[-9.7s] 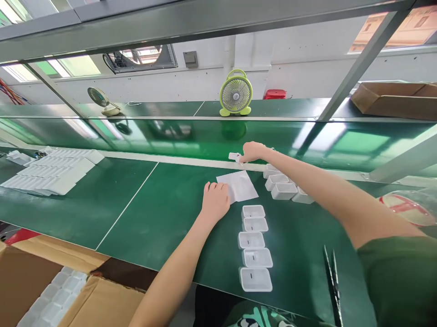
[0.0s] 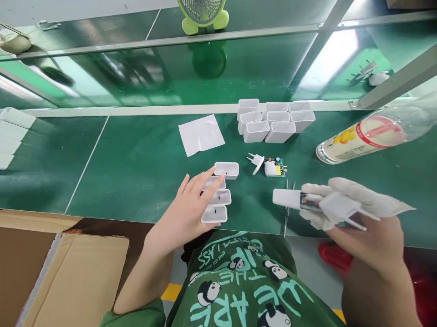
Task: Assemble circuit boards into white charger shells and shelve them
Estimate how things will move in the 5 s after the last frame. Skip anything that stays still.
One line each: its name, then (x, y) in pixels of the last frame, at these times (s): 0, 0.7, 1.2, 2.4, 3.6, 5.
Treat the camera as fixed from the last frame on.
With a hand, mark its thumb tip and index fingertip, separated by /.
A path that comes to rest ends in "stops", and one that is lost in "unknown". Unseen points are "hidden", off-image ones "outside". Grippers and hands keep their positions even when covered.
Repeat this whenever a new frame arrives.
white charger shell: (288, 198) (338, 200) (384, 202) (372, 213) (372, 214) hidden
circuit board with white plug: (318, 203) (343, 204) (373, 198) (375, 203) (377, 202) hidden
left hand: (218, 220)/(226, 179) (370, 224)/(375, 194) (358, 203)/(385, 197) (371, 217)/(397, 212) (385, 230)/(396, 198) unknown
right hand: (310, 216)/(327, 183) (336, 212)/(359, 188) (367, 208)/(387, 190) (355, 214)/(363, 201) (350, 222)/(373, 210) unknown

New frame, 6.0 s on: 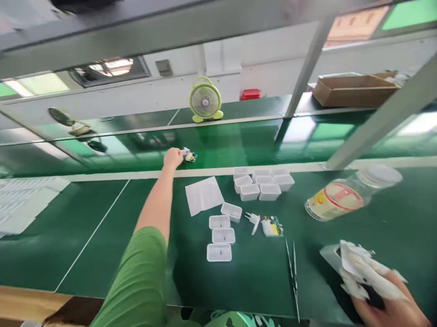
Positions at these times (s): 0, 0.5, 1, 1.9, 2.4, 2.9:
white charger shell: (335, 258) (339, 258) (355, 265) (295, 273) (280, 167) (258, 157)
circuit board with white plug: (352, 259) (358, 263) (381, 274) (293, 250) (293, 159) (261, 150)
circuit board with white plug: (188, 155) (274, 197) (275, 209) stops
left hand: (193, 154)/(189, 149) (251, 179)/(243, 184) (290, 266)/(280, 246) (298, 301)/(283, 245) (245, 269)/(227, 240) (231, 262)/(204, 235)
right hand: (352, 280)/(350, 264) (354, 277)/(352, 258) (376, 289)/(386, 272) (303, 270)/(288, 255) (287, 176)/(285, 158) (271, 167)/(270, 157)

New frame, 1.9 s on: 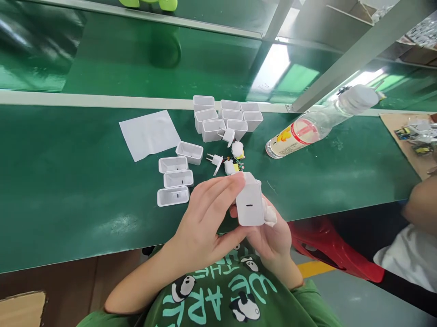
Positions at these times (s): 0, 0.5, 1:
white charger shell: (250, 203) (253, 86) (223, 79)
circuit board with white plug: (251, 183) (273, 71) (228, 66)
left hand: (248, 225)/(245, 181) (199, 209)/(174, 185) (185, 204)/(149, 184)
right hand: (257, 199)/(244, 189) (259, 100)/(261, 72) (238, 96)/(239, 81)

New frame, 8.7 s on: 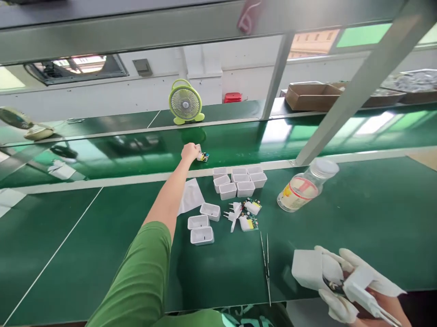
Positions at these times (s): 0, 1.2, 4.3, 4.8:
white charger shell: hidden (294, 248) (300, 253) (236, 155)
circuit board with white plug: (201, 155) (253, 205) stops
circuit board with white plug: hidden hidden (286, 227) (245, 146)
left hand: (206, 145)/(201, 142) (304, 258)/(289, 227) unknown

